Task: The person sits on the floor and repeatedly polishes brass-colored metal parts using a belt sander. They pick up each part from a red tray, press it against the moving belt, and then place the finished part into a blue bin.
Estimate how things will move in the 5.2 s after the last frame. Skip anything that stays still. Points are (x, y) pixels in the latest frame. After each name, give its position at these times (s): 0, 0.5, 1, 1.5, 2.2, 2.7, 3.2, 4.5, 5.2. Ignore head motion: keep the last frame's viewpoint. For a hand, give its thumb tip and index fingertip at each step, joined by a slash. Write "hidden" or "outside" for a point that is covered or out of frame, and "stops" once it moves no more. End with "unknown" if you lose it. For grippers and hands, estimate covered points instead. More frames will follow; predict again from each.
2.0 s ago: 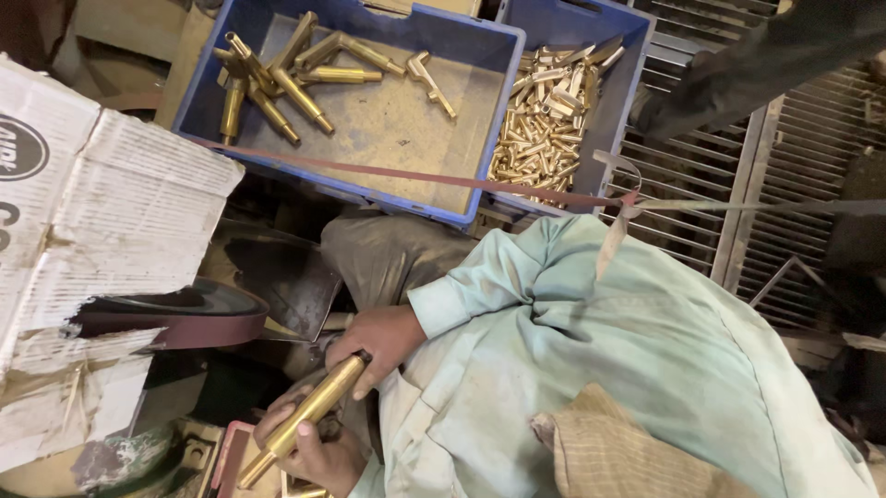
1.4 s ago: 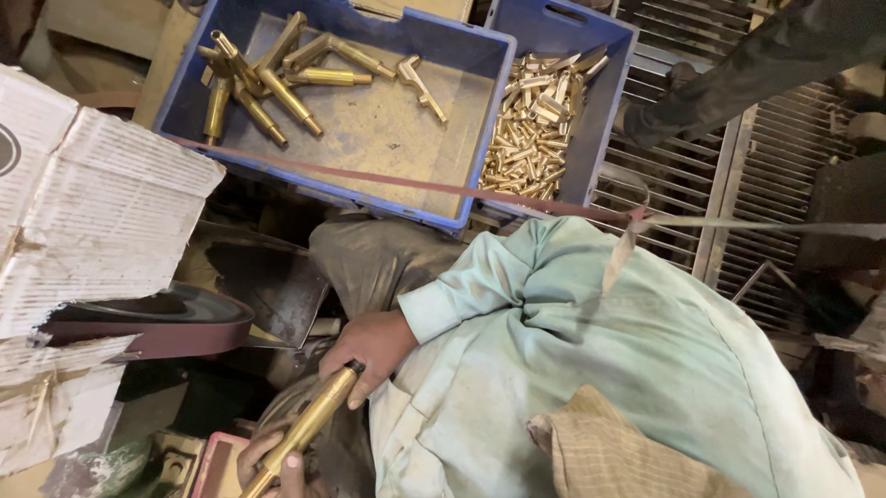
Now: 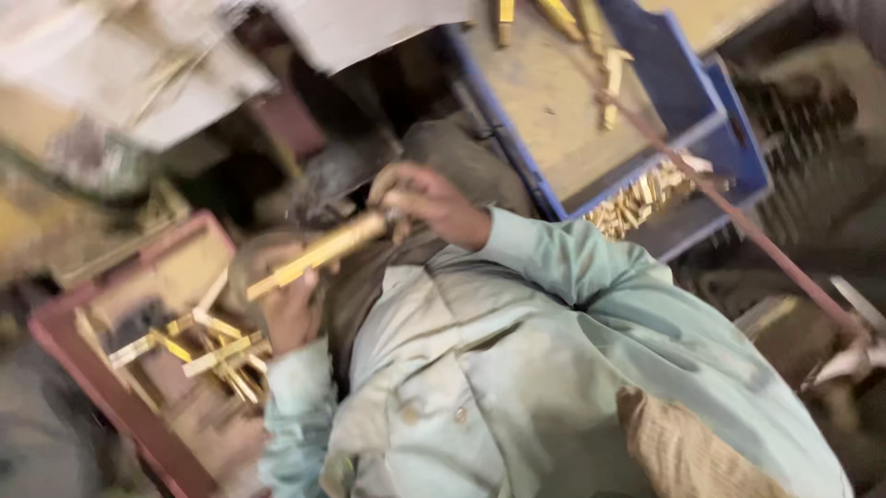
L-shaped brass faucet part: (321, 253) (269, 206) (280, 183) (287, 182) (280, 183) (273, 234) (272, 187) (291, 187) (288, 191)
short steel tube: (393, 214) (333, 167) (333, 149) (340, 149) (330, 147) (359, 195) (332, 152) stops
small dark gray rag: hidden (269, 241) (280, 211) (285, 209) (279, 211) (265, 274) (271, 217) (294, 214) (291, 219)
left hand: (313, 273)/(295, 252) (247, 210)/(247, 204) (257, 182)/(265, 180) (262, 182)/(266, 182) (254, 184)/(264, 183) (253, 247)/(236, 231) (248, 188)/(249, 184) (269, 186)/(276, 184) (268, 194)/(272, 193)
right hand: (388, 199)/(377, 198) (325, 179)/(330, 171) (324, 154)/(329, 152) (330, 154)/(334, 151) (317, 154)/(325, 151) (349, 206)/(349, 177) (329, 162)/(330, 154) (328, 156)/(335, 152) (331, 153)/(335, 153)

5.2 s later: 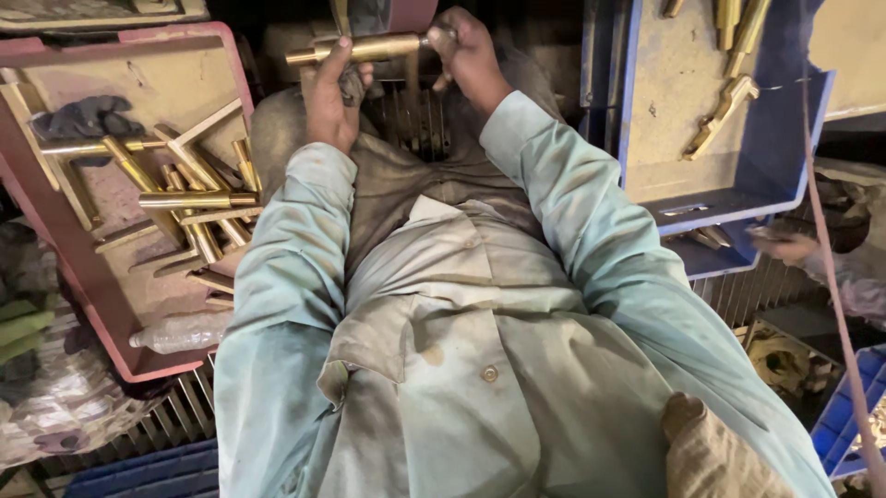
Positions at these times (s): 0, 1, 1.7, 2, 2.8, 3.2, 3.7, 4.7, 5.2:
left hand: (343, 41)/(342, 40) (351, 36)/(343, 26) (355, 32)/(358, 39) (356, 40)/(356, 38) (354, 48)/(336, 24) (351, 43)/(349, 37) (353, 35)/(356, 44) (361, 40)/(363, 42) (367, 40)/(368, 37)
right hand: (431, 32)/(434, 35) (437, 26)/(440, 26) (432, 26)/(438, 43) (442, 30)/(441, 37) (443, 35)/(445, 14) (438, 18)/(441, 27) (437, 16)/(440, 34) (444, 24)/(442, 20) (456, 27)/(453, 13)

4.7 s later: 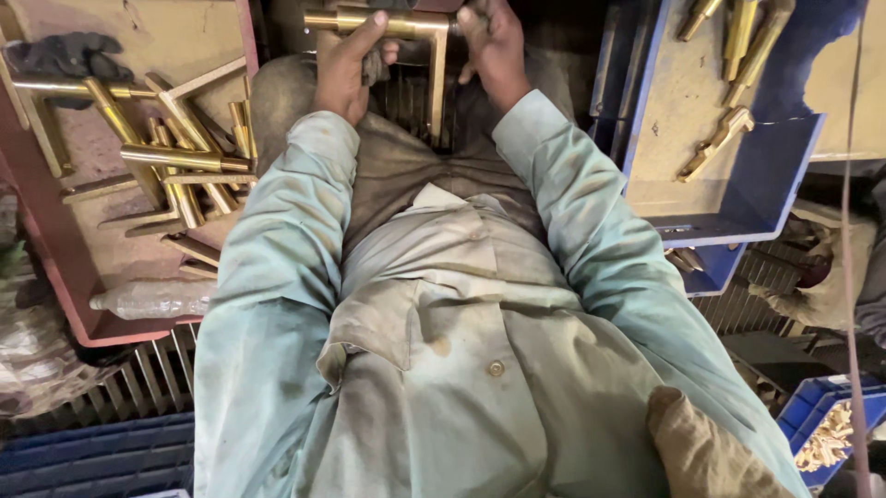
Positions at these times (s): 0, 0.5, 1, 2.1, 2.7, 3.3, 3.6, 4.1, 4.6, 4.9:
L-shaped brass faucet part: (395, 25) (402, 30) (401, 95) (389, 140) (397, 127) (161, 151) (147, 144) stops
short steel tube: (458, 25) (468, 28) (537, 197) (504, 267) (497, 218) (439, 133) (439, 135) (444, 135) (615, 95) (752, 109)
small dark gray rag: (375, 62) (381, 66) (366, 152) (373, 206) (364, 188) (143, 195) (85, 197) (271, 110) (313, 95) (354, 82)
left hand: (380, 17)/(381, 20) (386, 17)/(386, 15) (356, 100)/(357, 58) (380, 152)/(377, 116) (359, 119)/(356, 103) (129, 147)/(98, 138) (115, 171)/(70, 168) (263, 104)/(245, 66) (295, 82)/(279, 52) (347, 65)/(343, 43)
right hand: (464, 13)/(462, 9) (476, 18)/(474, 3) (520, 207)/(510, 178) (466, 275)/(479, 205) (451, 239)/(467, 172) (423, 146)/(438, 143) (422, 148)/(439, 143) (440, 148)/(434, 123) (598, 107)/(622, 84) (727, 110)/(741, 115)

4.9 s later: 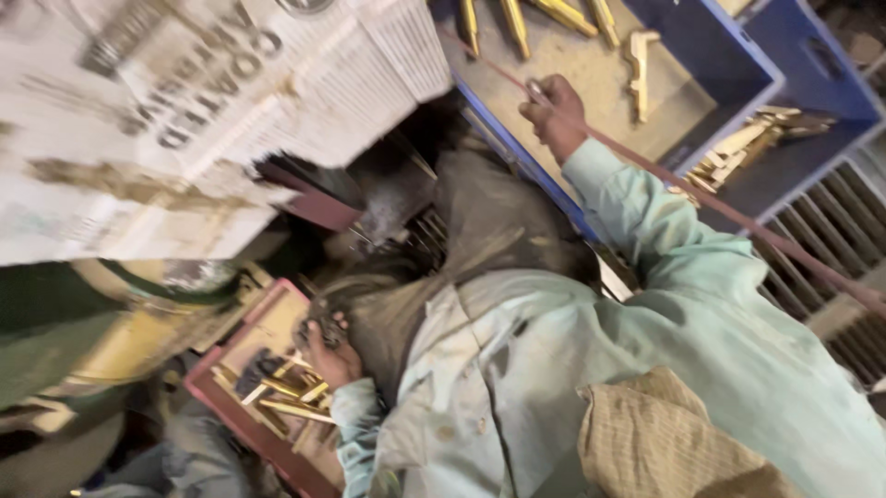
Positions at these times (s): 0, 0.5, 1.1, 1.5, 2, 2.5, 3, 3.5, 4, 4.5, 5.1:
L-shaped brass faucet part: (469, 25) (469, 25) (461, 20) (455, 16) (488, 30) (479, 4) (364, 119) (314, 200) (347, 204) (362, 198) (378, 308)
short steel tube: (537, 94) outside hidden hidden hidden hidden hidden (356, 317) (373, 324) hidden hidden
small dark gray rag: (324, 326) (325, 335) (289, 362) (298, 365) (305, 348) (306, 332) (366, 338) (288, 398) (312, 411) (327, 401) (320, 373)
left hand: (312, 324)/(303, 316) (314, 332)/(308, 325) (275, 361)/(270, 355) (286, 362)/(283, 355) (287, 349)/(285, 340) (298, 330)/(292, 318) (342, 328)/(354, 304) (242, 401)/(248, 383) (276, 397)/(280, 382) (301, 382)/(301, 366) (313, 379)/(300, 364)
right hand: (525, 111)/(537, 102) outside outside (413, 93)/(417, 95) (461, 121)/(461, 122) (495, 118)/(477, 112) (407, 274)/(385, 272) (365, 334)/(351, 332) (371, 345)/(336, 324) (370, 338)/(353, 317) (357, 314)/(350, 313)

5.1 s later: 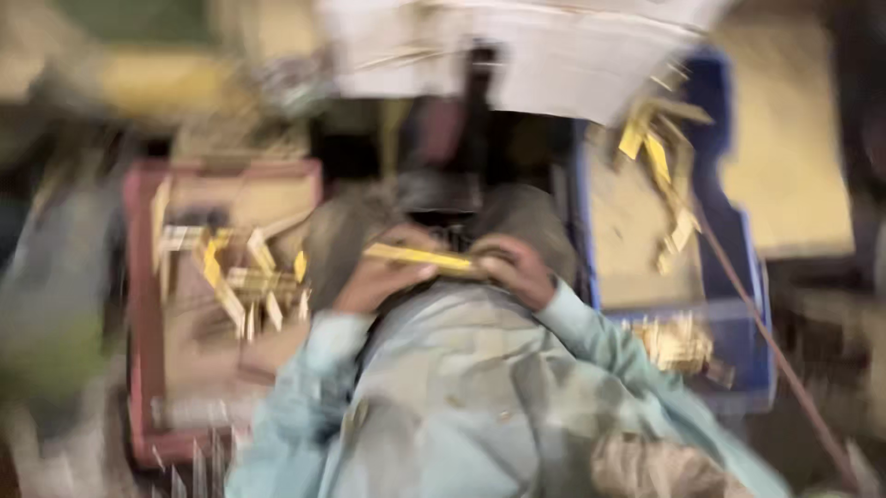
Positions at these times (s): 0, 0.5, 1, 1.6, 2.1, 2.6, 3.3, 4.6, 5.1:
L-shaped brass faucet part: (422, 259) (460, 234) (435, 202) (430, 191) (434, 190) (449, 188) (472, 214) (471, 227) (425, 247)
short steel tube: hidden (514, 242) (481, 218) (475, 210) (476, 199) hidden hidden hidden (472, 272)
small dark gray rag: (433, 272) (438, 254) (424, 220) (415, 209) (420, 210) (431, 210) (446, 232) (450, 246) (404, 263)
left hand: (429, 270)/(428, 250) (447, 234)/(445, 215) (435, 200)/(436, 190) (427, 189)/(430, 176) (431, 187)/(431, 180) (441, 188)/(443, 178) (457, 204)/(458, 193) (466, 220)/(468, 204) (415, 248)/(417, 229)
right hand: (484, 263)/(474, 255) (523, 231)/(510, 229) (467, 226)/(469, 212) (463, 213)/(464, 208) (464, 209)/(465, 198) (479, 203)/(479, 193) (508, 225)/(508, 222) (505, 242)/(503, 236) (459, 270)/(468, 259)

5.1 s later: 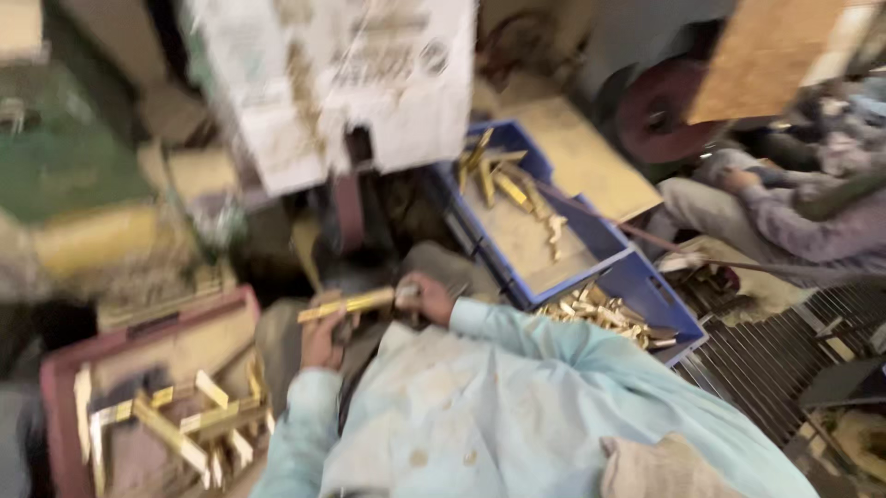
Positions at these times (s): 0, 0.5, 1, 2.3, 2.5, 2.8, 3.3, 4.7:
L-shaped brass faucet part: (352, 304) (326, 265) (289, 210) (300, 195) (297, 195) (296, 195) (270, 178) (305, 201)
short steel tube: (406, 295) (383, 240) (339, 182) (340, 170) (338, 172) (337, 170) (328, 152) (348, 174)
small dark gray rag: (345, 329) (317, 291) (285, 234) (297, 213) (292, 214) (295, 214) (266, 206) (306, 218)
left hand: (344, 311)/(336, 296) (316, 273)/(308, 258) (275, 212)/(277, 209) (283, 192)/(286, 195) (279, 192)/(281, 195) (281, 193)/(285, 195) (259, 184)/(253, 175) (292, 197)/(293, 201)
right hand: (393, 301)/(395, 288) (377, 255)/(377, 243) (335, 192)/(336, 185) (331, 174)/(336, 173) (330, 177)/(334, 175) (328, 176)/(334, 174) (326, 163)/(320, 141) (338, 178)/(344, 177)

